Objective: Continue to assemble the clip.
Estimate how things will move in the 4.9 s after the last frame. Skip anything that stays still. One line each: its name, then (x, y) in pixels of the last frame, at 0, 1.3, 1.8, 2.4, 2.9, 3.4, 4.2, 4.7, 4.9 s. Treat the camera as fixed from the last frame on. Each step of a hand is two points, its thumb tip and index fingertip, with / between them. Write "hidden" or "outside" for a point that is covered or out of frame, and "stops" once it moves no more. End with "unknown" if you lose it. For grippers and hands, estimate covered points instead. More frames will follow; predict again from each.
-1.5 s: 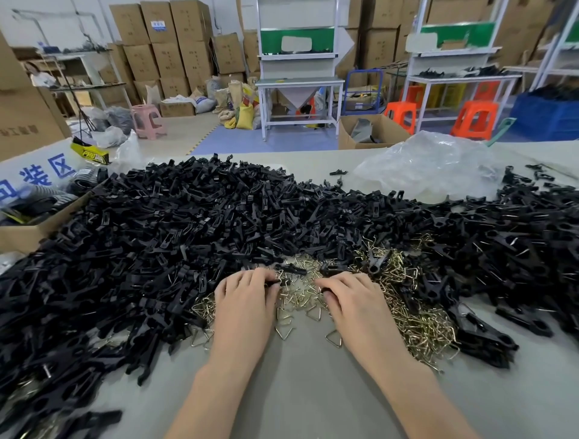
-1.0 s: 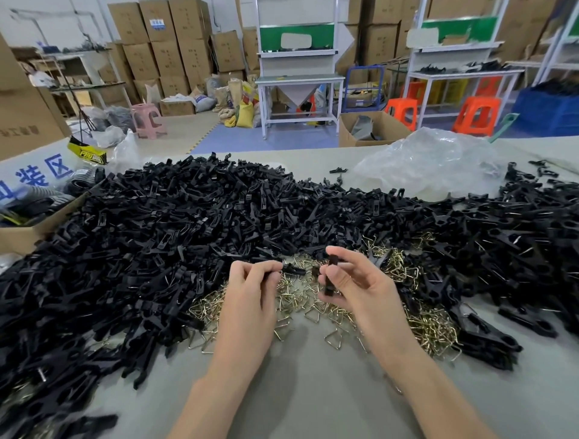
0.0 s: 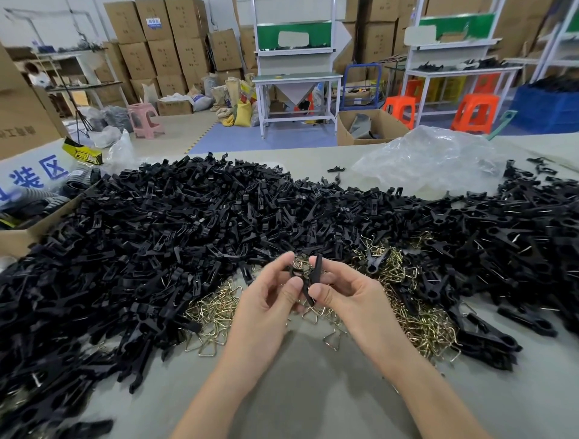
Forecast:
black plastic clip half: (315, 274) (319, 272) (319, 273) (317, 279) (330, 273) (316, 278) (308, 288) (303, 293) (300, 298)
black plastic clip half: (297, 279) (304, 272) (304, 273) (306, 277) (326, 271) (311, 273) (302, 278) (299, 283) (297, 289)
brass wire spring: hidden hidden hidden hidden hidden (280, 307) (281, 283) (284, 285) (285, 292)
left hand: (296, 281)/(297, 254) (308, 284)/(315, 272) (308, 284)/(316, 273) (307, 292)/(313, 285) (294, 304)/(287, 276) (283, 297)/(281, 304) (271, 279)/(274, 272) (274, 279)/(280, 277) (275, 280)/(279, 280)
right hand: (306, 289)/(305, 257) (312, 285)/(310, 255) (310, 288)/(311, 255) (302, 301)/(298, 278) (315, 283)/(320, 271) (309, 295)/(309, 263) (309, 298)/(306, 276) (304, 303)/(306, 287) (300, 309)/(299, 295)

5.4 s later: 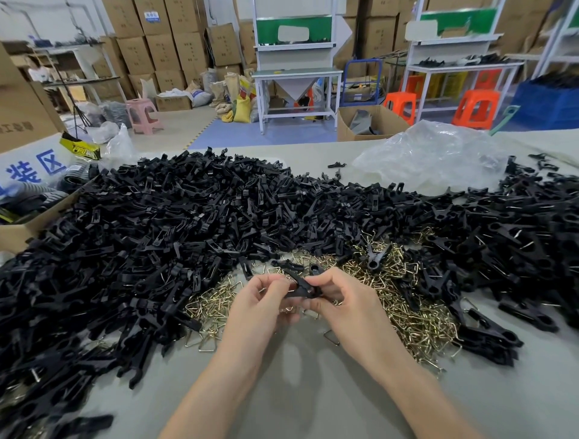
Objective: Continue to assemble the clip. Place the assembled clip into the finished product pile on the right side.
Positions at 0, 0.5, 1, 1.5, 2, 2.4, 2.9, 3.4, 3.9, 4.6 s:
black plastic clip half: (305, 291) (301, 310) (301, 322) (297, 322) (295, 313) (301, 292) hidden hidden hidden hidden
black plastic clip half: (301, 282) (290, 299) (290, 301) (286, 302) (284, 294) (298, 290) hidden hidden hidden hidden
brass wire spring: (289, 298) (305, 302) (314, 306) (323, 310) hidden hidden hidden hidden hidden hidden
black plastic clip half: hidden hidden hidden hidden hidden hidden hidden hidden (234, 291) (302, 283)
black plastic clip half: hidden hidden hidden hidden hidden hidden hidden hidden (236, 302) (314, 293)
left hand: (287, 281)/(289, 283) (307, 298)/(330, 293) (319, 313)/(325, 288) (322, 304)/(322, 311) (308, 290)/(305, 312) (326, 298)/(328, 293) (202, 296)/(181, 276) (169, 253)/(179, 251) (215, 252)/(222, 251) (278, 264)/(289, 262)
right hand: (305, 300)/(305, 286) (303, 313)/(292, 291) (309, 319)/(285, 299) (296, 323)/(280, 294) (275, 344)/(277, 276) (296, 313)/(291, 285) (332, 264)/(332, 233) (318, 285)/(304, 260) (287, 296)/(282, 267) (289, 289)/(282, 276)

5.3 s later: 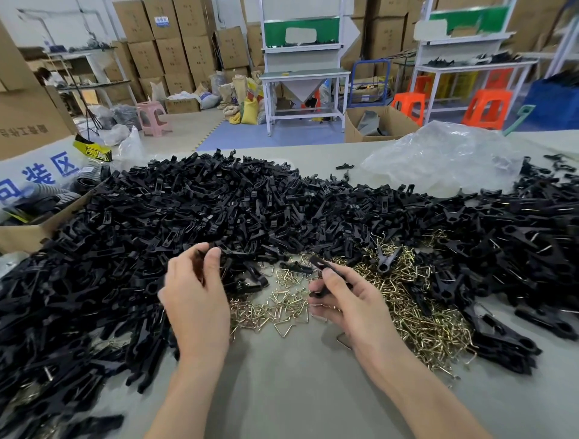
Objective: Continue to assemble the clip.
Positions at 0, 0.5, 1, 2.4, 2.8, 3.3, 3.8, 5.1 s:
black plastic clip half: (329, 270) (329, 260) (317, 268) (319, 265) (317, 267) (327, 264) (315, 267) (311, 292)
black plastic clip half: (207, 251) (297, 270) (303, 270) (307, 270) (305, 268) (323, 262) (310, 262) (305, 280)
brass wire spring: hidden hidden hidden hidden hidden hidden (294, 305) (293, 285)
black plastic clip half: (320, 292) (329, 302) (324, 316) (327, 319) (324, 322) (331, 308) (326, 305) (331, 325)
left hand: (212, 249)/(210, 247) (300, 276)/(308, 262) (305, 274)/(318, 259) (311, 277)/(314, 263) (306, 277)/(307, 258) (283, 282)/(287, 280) (300, 303)/(297, 298) (294, 283)/(289, 253)
right hand: (324, 270)/(315, 266) (339, 262)/(306, 273) (327, 270)/(302, 286) (328, 267)/(301, 268) (321, 273)/(297, 267) (329, 277)/(317, 264) (317, 279)/(312, 264) (320, 298)/(307, 279)

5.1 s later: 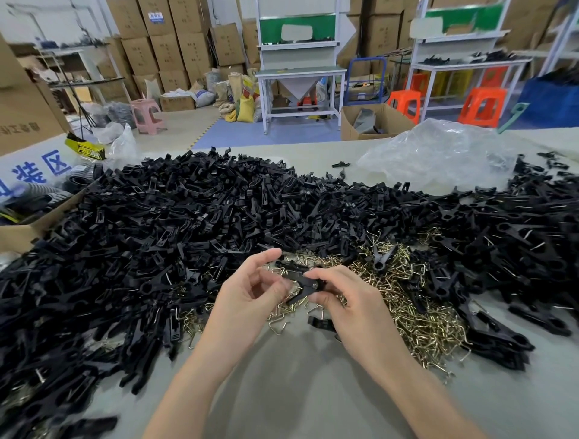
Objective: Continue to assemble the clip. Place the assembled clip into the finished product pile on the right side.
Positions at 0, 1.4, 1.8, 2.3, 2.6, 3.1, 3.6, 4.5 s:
black plastic clip half: (306, 290) (300, 312) (305, 315) (307, 296) (309, 285) hidden hidden hidden
black plastic clip half: (300, 278) (284, 291) (291, 295) (291, 295) (305, 285) hidden hidden hidden
black plastic clip half: (322, 323) (322, 323) (322, 323) (322, 323) (325, 325) (330, 328) (315, 277) (321, 278)
black plastic clip half: hidden hidden hidden hidden hidden (315, 338) (289, 289) (283, 270)
left hand: (289, 281)/(283, 251) (320, 282)/(345, 295) (325, 287)/(330, 301) (324, 285)/(329, 306) (328, 282)/(334, 281) (343, 333)/(339, 311) (313, 285)/(310, 271) (272, 261)/(292, 271)
right hand: (315, 296)/(302, 277) (302, 307)/(289, 301) (304, 308)/(285, 275) (301, 322)/(289, 269) (307, 303)/(300, 279) (433, 208)/(429, 199) (310, 285)/(305, 267) (319, 284)/(314, 257)

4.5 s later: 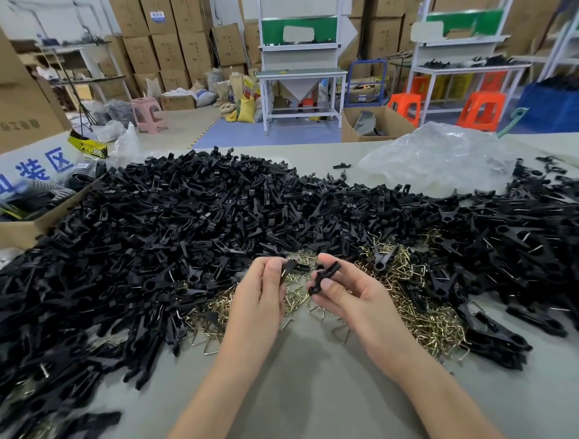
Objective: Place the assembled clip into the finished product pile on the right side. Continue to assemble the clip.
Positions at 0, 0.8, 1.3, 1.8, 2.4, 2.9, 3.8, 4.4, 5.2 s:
black plastic clip half: (324, 277) (325, 274) (325, 274) (325, 275) (330, 262) (339, 261) (328, 278) (315, 300) (307, 321)
black plastic clip half: (287, 269) (307, 269) (310, 270) (311, 272) (323, 251) (334, 257) (323, 269) (310, 291) (297, 298)
brass wire spring: hidden hidden hidden hidden hidden (318, 310) (306, 286) (302, 297) hidden
left hand: (276, 259)/(295, 269) (304, 277)/(314, 264) (310, 281)/(323, 268) (312, 284)/(319, 270) (309, 296)/(318, 284) (323, 308)/(321, 304) (299, 280)/(306, 276) (306, 291)/(299, 266) (330, 304)/(335, 308)
right hand: (321, 283)/(317, 256) (319, 283)/(314, 263) (318, 284)/(313, 263) (317, 286)/(312, 264) (322, 278)/(329, 251) (332, 273)/(341, 246) (323, 287)/(319, 259) (324, 301)/(302, 282) (309, 318)/(290, 288)

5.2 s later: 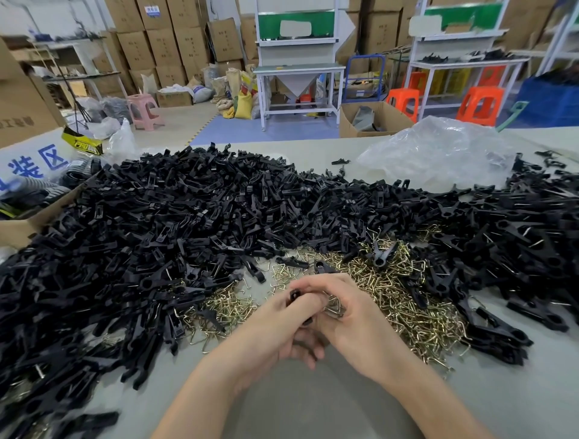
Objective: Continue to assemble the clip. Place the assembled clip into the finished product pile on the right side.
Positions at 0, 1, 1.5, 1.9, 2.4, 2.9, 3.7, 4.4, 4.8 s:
black plastic clip half: (307, 319) (476, 162) hidden hidden hidden hidden hidden hidden hidden
black plastic clip half: (296, 296) (467, 158) hidden hidden hidden hidden hidden hidden hidden
black plastic clip half: hidden hidden hidden (223, 255) (202, 262) (210, 264) (218, 259) (298, 270) (319, 269)
black plastic clip half: hidden hidden hidden hidden hidden hidden (217, 269) (286, 276) (294, 261)
left hand: (330, 301)/(335, 305) (320, 276)/(317, 261) (233, 281)/(222, 256) (232, 260)/(218, 236) (218, 244)/(206, 252) (220, 263)/(197, 229) (224, 260)/(218, 226) (284, 268)/(289, 246) (289, 264)/(293, 253)
right hand: (308, 316)/(289, 286) (477, 163)/(453, 169) (330, 269)/(315, 255) (326, 277)/(308, 261) (327, 277)/(309, 263) (329, 276)/(309, 262) (328, 278)/(308, 264) (300, 278)/(290, 256) (313, 266)/(311, 260)

